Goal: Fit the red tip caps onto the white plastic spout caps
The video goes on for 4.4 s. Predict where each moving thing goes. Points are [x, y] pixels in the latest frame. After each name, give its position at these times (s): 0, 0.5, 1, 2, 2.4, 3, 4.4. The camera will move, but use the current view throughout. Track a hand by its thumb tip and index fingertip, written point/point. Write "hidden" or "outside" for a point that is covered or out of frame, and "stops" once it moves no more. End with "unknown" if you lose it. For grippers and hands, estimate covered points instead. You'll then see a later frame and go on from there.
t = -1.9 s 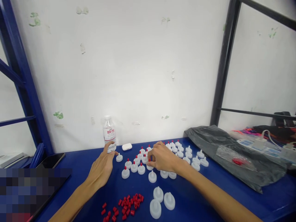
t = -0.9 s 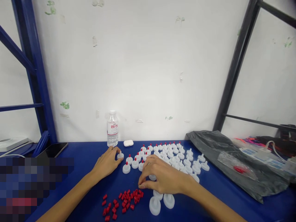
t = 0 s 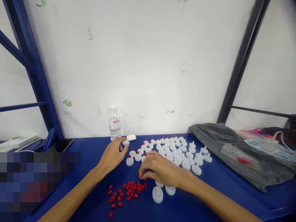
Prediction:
white plastic spout cap: [125, 142] [137, 149] [140, 150] [145, 156] [121, 146] [125, 152] [125, 152]
white plastic spout cap: [155, 167] [155, 167] [155, 167] [155, 167] [155, 167] [151, 156] [151, 158]
small red tip cap: [141, 178] [146, 146] [144, 149] [124, 144] [120, 142] [124, 148] [124, 148]
small red tip cap: hidden hidden hidden hidden hidden [144, 168] [144, 160]
left hand: [128, 143]/[127, 139] [138, 153]/[140, 144] [140, 153]/[142, 142] [144, 159]/[148, 151] [124, 147]/[123, 143] [143, 168]/[144, 169] [144, 159]/[147, 160]
right hand: [141, 180]/[140, 179] [147, 147]/[145, 147] [146, 150]/[143, 150] [144, 160]/[138, 149] [151, 152]/[154, 155] [152, 155]/[151, 155] [147, 160]/[146, 158]

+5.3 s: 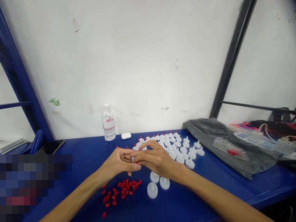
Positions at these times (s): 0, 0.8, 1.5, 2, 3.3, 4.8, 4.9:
white plastic spout cap: [135, 159] [134, 157] [112, 152] [109, 157] stops
white plastic spout cap: [152, 190] [152, 190] [152, 190] [147, 181] [142, 163] [140, 153] [140, 153]
small red tip cap: [136, 162] [136, 161] hidden hidden [108, 151] stops
small red tip cap: hidden hidden hidden hidden [139, 157] [135, 151] [136, 151]
left hand: [144, 168]/[147, 159] [142, 166]/[143, 154] [118, 140]/[118, 145] [115, 139]/[117, 143] [139, 156]/[141, 157] [136, 150]/[136, 147] [136, 151]/[137, 153]
right hand: [139, 162]/[134, 160] [140, 160]/[133, 160] [150, 186]/[145, 178] [148, 182]/[146, 178] [143, 170]/[140, 162] [139, 158]/[140, 147] [139, 159]/[140, 148]

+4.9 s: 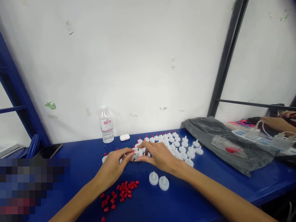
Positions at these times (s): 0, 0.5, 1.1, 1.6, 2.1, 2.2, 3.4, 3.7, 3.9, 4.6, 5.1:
white plastic spout cap: [138, 154] [137, 158] [138, 156] [133, 166] [131, 163] stops
white plastic spout cap: [154, 178] [154, 178] [154, 178] [154, 178] [154, 178] [154, 178] [143, 157] [142, 158] [142, 160] [139, 154] [138, 155]
left hand: [134, 153]/[135, 155] [133, 158]/[132, 173] [134, 156]/[130, 173] [132, 160]/[125, 173] [130, 158]/[126, 166] [129, 158]/[127, 163] [140, 174]/[138, 179] [138, 158]/[137, 160] [138, 157]/[138, 158] [136, 155]/[135, 153] [134, 156]/[131, 169]
right hand: [137, 161]/[138, 149] [136, 169]/[136, 155] [136, 167]/[135, 155] [145, 144]/[149, 150] [145, 152]/[141, 149] [144, 150]/[141, 148] [143, 157]/[144, 157] [139, 163]/[141, 158] [138, 167]/[140, 159] [137, 164]/[136, 150] [137, 163]/[135, 150]

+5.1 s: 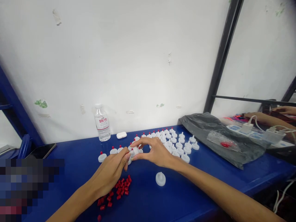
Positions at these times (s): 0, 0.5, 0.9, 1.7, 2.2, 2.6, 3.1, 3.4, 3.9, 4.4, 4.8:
white plastic spout cap: [128, 161] [128, 161] [128, 161] [128, 161] [128, 161] [120, 159] [119, 159] [119, 159] hidden hidden hidden
white plastic spout cap: [134, 152] [134, 154] [134, 154] [136, 154] [139, 161] [139, 157] [144, 156] [146, 157] [145, 165] [142, 161] [132, 156]
small red tip cap: hidden hidden hidden hidden [127, 156] [119, 154] [119, 154] [119, 154] hidden hidden hidden
small red tip cap: hidden hidden hidden [130, 154] [139, 156] [139, 153] [144, 151] [142, 157] [140, 170] [137, 164] [132, 152]
left hand: [130, 154]/[128, 166] [130, 157]/[128, 169] [130, 156]/[128, 169] [133, 155]/[128, 167] [125, 155]/[120, 140] [128, 159]/[122, 145] [127, 154]/[124, 141] [114, 141]/[116, 143] [129, 157]/[128, 166] [125, 158]/[132, 158] [123, 157]/[130, 152]
right hand: [133, 160]/[131, 148] [132, 163]/[130, 151] [132, 165]/[129, 153] [132, 162]/[130, 154] [137, 166]/[135, 154] [140, 161]/[136, 155] [141, 157]/[140, 154] [140, 147]/[139, 148] [137, 158]/[142, 157] [137, 156]/[139, 161] [140, 154]/[137, 157]

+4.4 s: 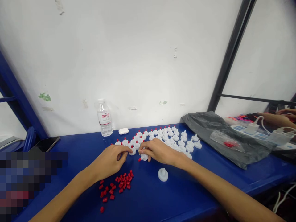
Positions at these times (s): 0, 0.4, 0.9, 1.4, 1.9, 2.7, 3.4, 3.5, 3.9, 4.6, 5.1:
white plastic spout cap: [144, 157] [134, 152] stops
white plastic spout cap: [163, 175] [163, 175] [163, 175] [163, 175] [163, 175] [163, 175] [163, 175] [163, 175] [163, 175] [163, 175] [141, 167]
white plastic spout cap: hidden hidden hidden [160, 157] [157, 155] [144, 151] [139, 152] [134, 153] [134, 157] [127, 158] [126, 156]
small red tip cap: [139, 160] [134, 147] stops
small red tip cap: hidden hidden hidden hidden [134, 164] [138, 152] [138, 155] hidden hidden hidden hidden
left hand: [127, 153]/[134, 154] [125, 152]/[132, 148] [126, 152]/[131, 155] [132, 162]/[130, 167] [136, 162]/[133, 167] [137, 151]/[139, 152] [139, 155]/[135, 144] [138, 157]/[137, 143] [139, 164]/[141, 155] [132, 151]/[130, 156] [128, 150]/[131, 146]
right hand: [140, 152]/[141, 157] [142, 150]/[139, 153] [140, 143]/[144, 155] [144, 137]/[150, 146] [157, 160]/[156, 155] [139, 155]/[140, 152] [138, 156]/[138, 153] [138, 158]/[137, 155] [137, 162]/[135, 161] [149, 164]/[151, 167] [147, 169]/[137, 160]

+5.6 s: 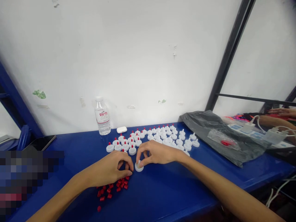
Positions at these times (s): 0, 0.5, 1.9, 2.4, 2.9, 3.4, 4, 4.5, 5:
white plastic spout cap: [139, 166] [138, 153] [131, 155] [143, 148] [142, 147] [142, 147] hidden hidden hidden
white plastic spout cap: hidden hidden hidden hidden [154, 147] [145, 140] [139, 151] [130, 157] [130, 152]
small red tip cap: [131, 173] [132, 150] [132, 159] [142, 143] [142, 143] hidden hidden hidden hidden
small red tip cap: hidden hidden hidden hidden [131, 173] [132, 149] [134, 154] [131, 162] [133, 153]
left hand: [133, 172]/[133, 174] [133, 152]/[132, 153] [139, 164]/[142, 151] [131, 165]/[128, 168] [134, 173]/[132, 175] [134, 149]/[134, 152] [136, 156]/[134, 156] [136, 168]/[139, 160] [135, 156]/[138, 142]
right hand: [139, 169]/[138, 165] [136, 158]/[137, 155] [134, 160]/[131, 158] [141, 147]/[144, 145] [150, 143]/[154, 141] [144, 142]/[144, 141] [136, 154]/[134, 153] [132, 163]/[129, 162] [133, 156]/[131, 153]

